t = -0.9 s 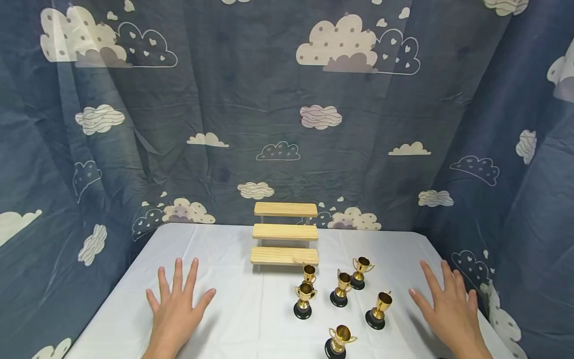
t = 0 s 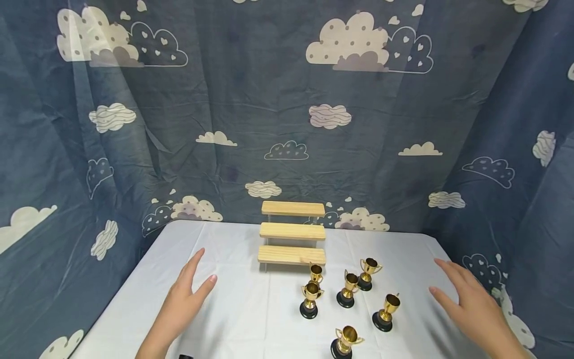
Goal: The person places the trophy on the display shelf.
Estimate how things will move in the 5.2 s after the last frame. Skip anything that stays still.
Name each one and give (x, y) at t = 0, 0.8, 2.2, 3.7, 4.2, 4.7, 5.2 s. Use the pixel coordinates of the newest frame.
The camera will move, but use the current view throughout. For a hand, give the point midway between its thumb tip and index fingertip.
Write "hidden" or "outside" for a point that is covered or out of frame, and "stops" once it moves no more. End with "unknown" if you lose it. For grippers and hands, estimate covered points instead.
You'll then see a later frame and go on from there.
small gold trophy with black base: (344, 343) (344, 343) (344, 343) (347, 344) (346, 341) (351, 325) (357, 299)
left hand: (220, 258) (250, 240) (268, 251) (269, 255) stops
right hand: (436, 271) (407, 276) (347, 325) (350, 332) (348, 329) (355, 315) (364, 290)

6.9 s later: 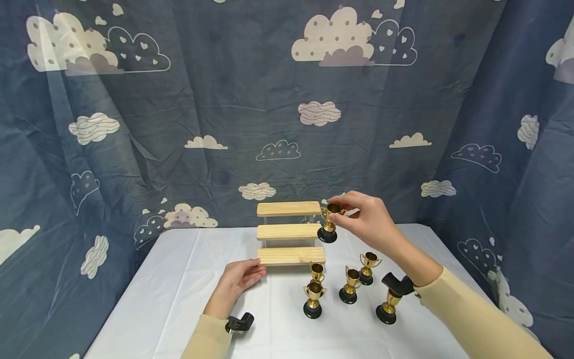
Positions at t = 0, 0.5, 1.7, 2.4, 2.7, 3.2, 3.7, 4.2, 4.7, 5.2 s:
small gold trophy with black base: (330, 223) (315, 208) (290, 194) stops
right hand: (335, 210) (321, 194) (293, 179) (292, 183) (293, 184) (293, 185) (296, 181) (299, 178) (306, 181) (315, 197)

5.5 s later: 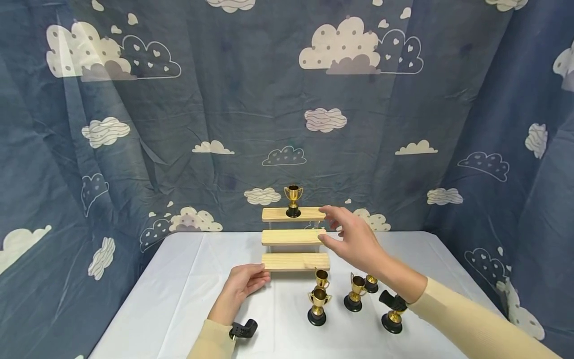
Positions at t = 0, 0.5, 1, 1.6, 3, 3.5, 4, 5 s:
small gold trophy with black base: (318, 307) (318, 307) (318, 307) (318, 307) (317, 310) (317, 310) (316, 306) (305, 284)
right hand: (326, 223) (332, 258) (331, 287) (328, 295) (322, 299) (323, 296) (322, 291) (312, 269)

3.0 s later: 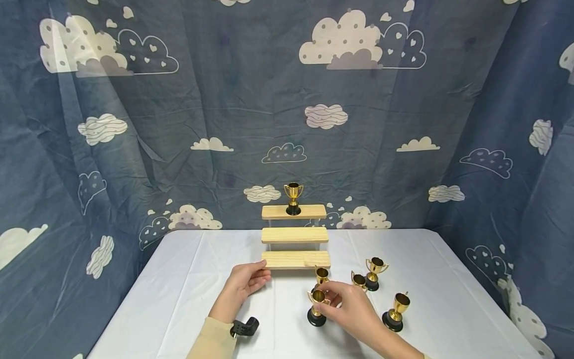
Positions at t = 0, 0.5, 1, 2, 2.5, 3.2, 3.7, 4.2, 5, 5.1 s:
small gold trophy with black base: (317, 308) (317, 308) (316, 305) (305, 283) (302, 253) (289, 218) (282, 211) (278, 216) (278, 222) (278, 222)
right hand: (323, 297) (324, 294) (323, 290) (313, 268) (310, 238) (297, 204) (288, 198) (283, 203) (283, 209) (283, 208)

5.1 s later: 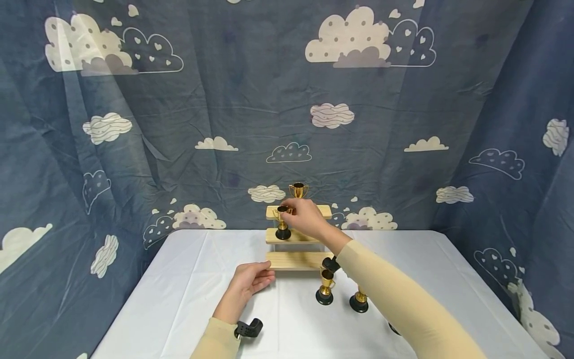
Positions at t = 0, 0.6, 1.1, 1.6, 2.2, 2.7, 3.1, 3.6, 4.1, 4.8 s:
right hand: (288, 209) (291, 209) (296, 209) (305, 209) (323, 221) (331, 238) (335, 250) (333, 257) (332, 264) (330, 272)

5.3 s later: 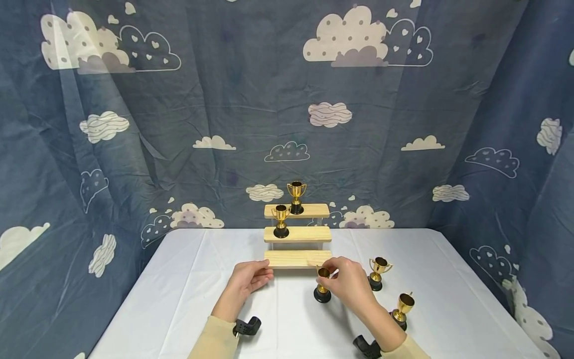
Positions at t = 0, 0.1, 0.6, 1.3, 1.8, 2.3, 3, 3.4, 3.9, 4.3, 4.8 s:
small gold trophy with black base: (323, 285) (323, 285) (322, 285) (321, 284) (317, 281) (316, 279) (315, 274) (314, 271) (314, 266) (314, 260) (315, 254)
right hand: (328, 273) (327, 273) (327, 272) (324, 271) (322, 269) (321, 267) (321, 260) (321, 258) (321, 254) (321, 247) (321, 240)

